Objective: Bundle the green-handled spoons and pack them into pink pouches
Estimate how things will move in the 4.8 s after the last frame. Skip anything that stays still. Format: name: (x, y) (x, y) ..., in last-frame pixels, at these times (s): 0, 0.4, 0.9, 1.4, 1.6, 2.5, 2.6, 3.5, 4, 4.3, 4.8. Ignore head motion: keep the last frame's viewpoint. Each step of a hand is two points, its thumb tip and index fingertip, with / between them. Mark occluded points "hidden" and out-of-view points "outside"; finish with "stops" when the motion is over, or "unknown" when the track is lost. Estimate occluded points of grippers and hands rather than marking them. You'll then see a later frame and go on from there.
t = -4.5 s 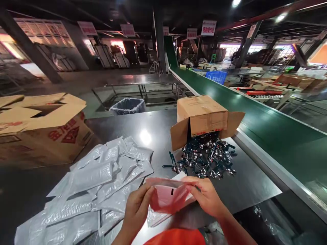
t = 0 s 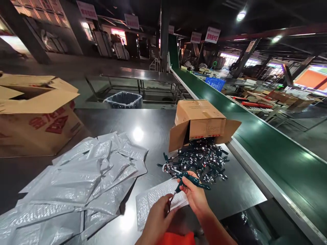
bundle of green-handled spoons: (188, 179) (185, 181) (199, 174) (174, 184) (173, 188) (166, 189) (171, 191) (156, 193) stops
left hand: (173, 206)/(174, 195) (175, 207)/(174, 211) (143, 188)/(144, 197) (168, 195)/(168, 188) (170, 197)/(166, 197) (164, 191)/(167, 202) (166, 192)/(169, 205) (154, 191)/(154, 205) unknown
right hand: (183, 177)/(187, 174) (183, 178)/(186, 175) (203, 168)/(201, 170) (180, 175)/(180, 179) (183, 170)/(176, 184) (166, 188)/(174, 182) (171, 182)/(176, 171) (193, 170)/(193, 168) (174, 161)/(175, 160) (183, 152)/(183, 154) (183, 153)/(185, 154)

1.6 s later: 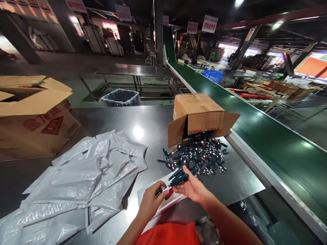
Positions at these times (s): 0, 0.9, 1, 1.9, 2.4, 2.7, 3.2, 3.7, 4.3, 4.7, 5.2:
bundle of green-handled spoons: (173, 182) (166, 183) (171, 184) (157, 187) (157, 188) (157, 189) (157, 188) (156, 185) (168, 180) (169, 182) (170, 184)
left hand: (170, 191)/(166, 190) (164, 185)/(168, 195) (165, 186)/(170, 198) (155, 185)/(156, 198) unknown
right hand: (181, 164)/(176, 178) (166, 182)/(173, 176) (170, 176)/(176, 165) (194, 164)/(193, 162) (174, 156)/(175, 155) (182, 147)/(183, 148) (183, 148)/(185, 149) (184, 145)/(185, 147) (171, 168)/(172, 168) (170, 172)/(175, 158) (172, 178)/(175, 159)

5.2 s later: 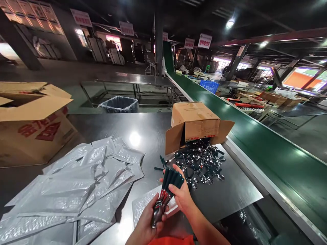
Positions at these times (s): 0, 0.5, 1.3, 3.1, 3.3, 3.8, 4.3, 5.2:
bundle of green-handled spoons: (166, 192) (162, 193) (158, 201) (142, 199) (146, 197) (150, 190) (154, 194) (155, 201)
right hand: (169, 185)/(172, 166) (165, 193)/(166, 173) (170, 187)/(165, 185) (192, 189)/(188, 186) (191, 191)/(188, 190) (192, 175)/(195, 167) (170, 185)/(170, 184) (168, 191)/(167, 191)

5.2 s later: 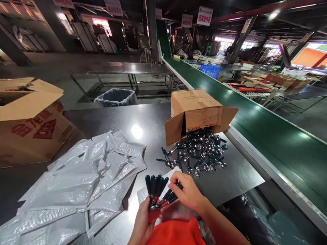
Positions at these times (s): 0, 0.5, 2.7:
bundle of green-handled spoons: (158, 193) (161, 192) (191, 182)
left hand: (156, 191)/(157, 198) (157, 192)/(159, 200) (174, 184)/(176, 186)
right hand: (171, 184)/(170, 184) (168, 185)/(169, 185) (200, 175)/(201, 181)

